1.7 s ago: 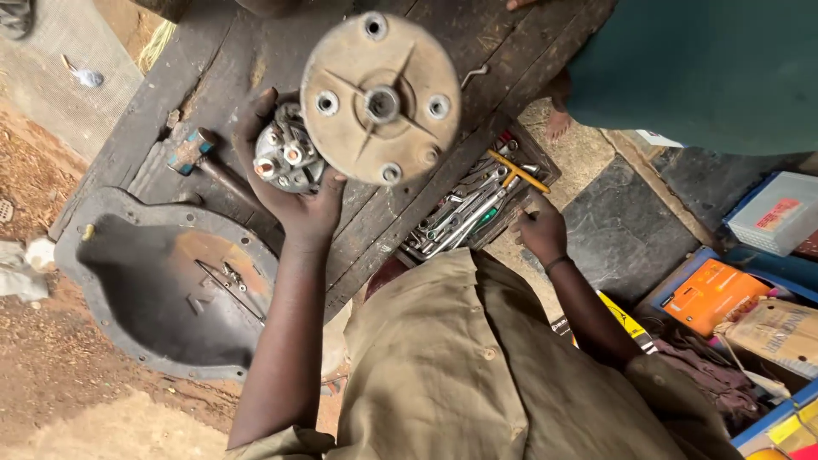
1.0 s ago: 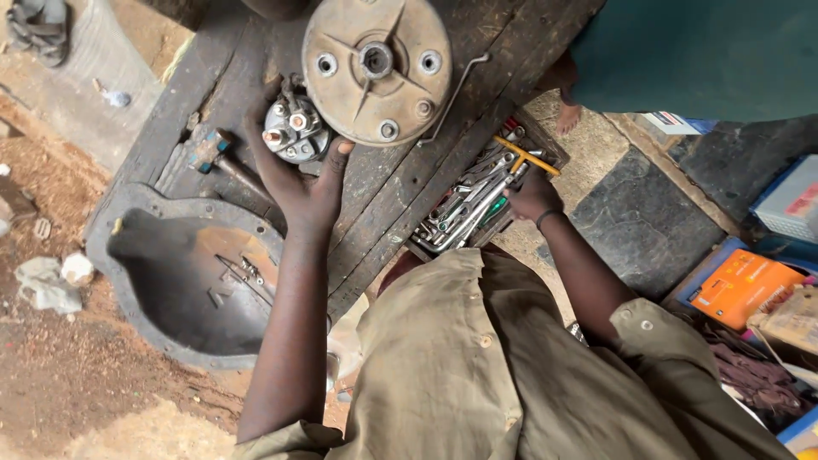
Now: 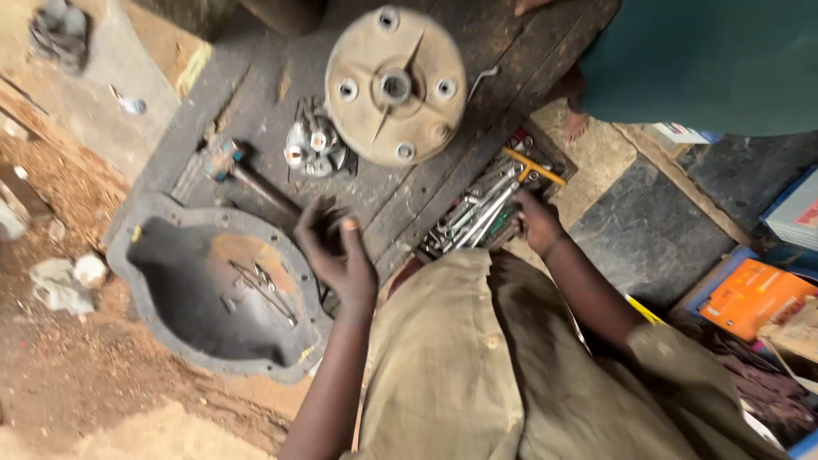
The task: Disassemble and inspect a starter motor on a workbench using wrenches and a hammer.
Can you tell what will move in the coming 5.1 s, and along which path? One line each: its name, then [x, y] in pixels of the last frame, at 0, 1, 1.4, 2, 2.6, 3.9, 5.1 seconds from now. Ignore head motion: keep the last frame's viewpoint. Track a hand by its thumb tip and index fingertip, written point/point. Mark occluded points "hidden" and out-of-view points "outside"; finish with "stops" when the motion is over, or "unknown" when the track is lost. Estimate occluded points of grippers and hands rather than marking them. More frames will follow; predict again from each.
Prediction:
starter motor with round end cover and solenoid: [383, 97] [450, 88] [427, 89] [419, 83] [421, 73] [448, 68] [429, 93]
dark metal pliers: hidden [510, 188] [518, 114] [518, 110] [516, 105] [497, 139] [477, 133]
left hand: [349, 218]/[321, 200] [447, 160]/outside [427, 154]/outside [437, 157]/outside [446, 143]/outside [444, 141]/outside [453, 138]/outside
right hand: [516, 198]/[516, 206] [537, 173]/[499, 176] [510, 145]/[498, 98] [510, 142]/[509, 95] [515, 136]/[515, 88] [485, 184]/[507, 117] [504, 138]/[500, 84]

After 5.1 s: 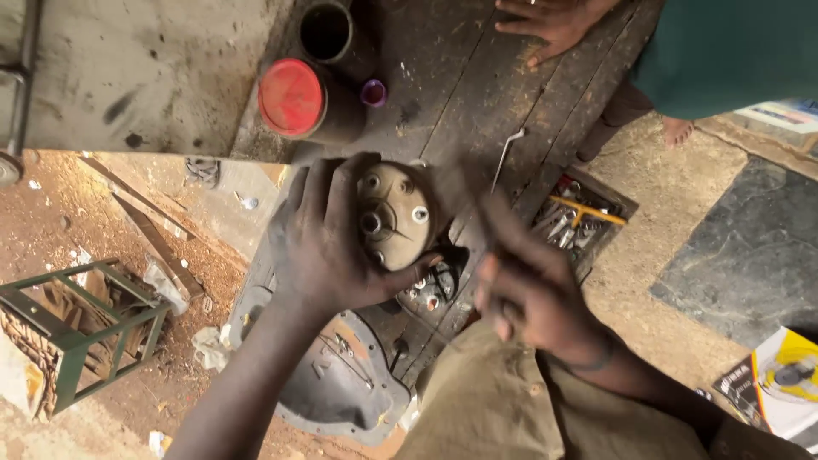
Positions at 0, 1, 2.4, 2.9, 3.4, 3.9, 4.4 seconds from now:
starter motor with round end cover and solenoid: [403, 217] [407, 210] [398, 209] [424, 214] [393, 204] [428, 220] [427, 197]
dark metal pliers: [476, 224] [517, 207] [517, 184] [531, 264] [533, 98] [548, 96] [581, 229]
left hand: [434, 248]/[362, 151] [439, 250]/[370, 153] [434, 253]/[365, 154] [423, 248]/[397, 173] [391, 240]/[314, 217] [443, 283]/[365, 181] [472, 241]/[374, 146]
right hand: [499, 230]/[499, 170] [509, 231]/[516, 179] [511, 239]/[508, 188] [469, 309]/[499, 255] [483, 155]/[509, 112] [506, 145]/[538, 88] [562, 258]/[557, 234]

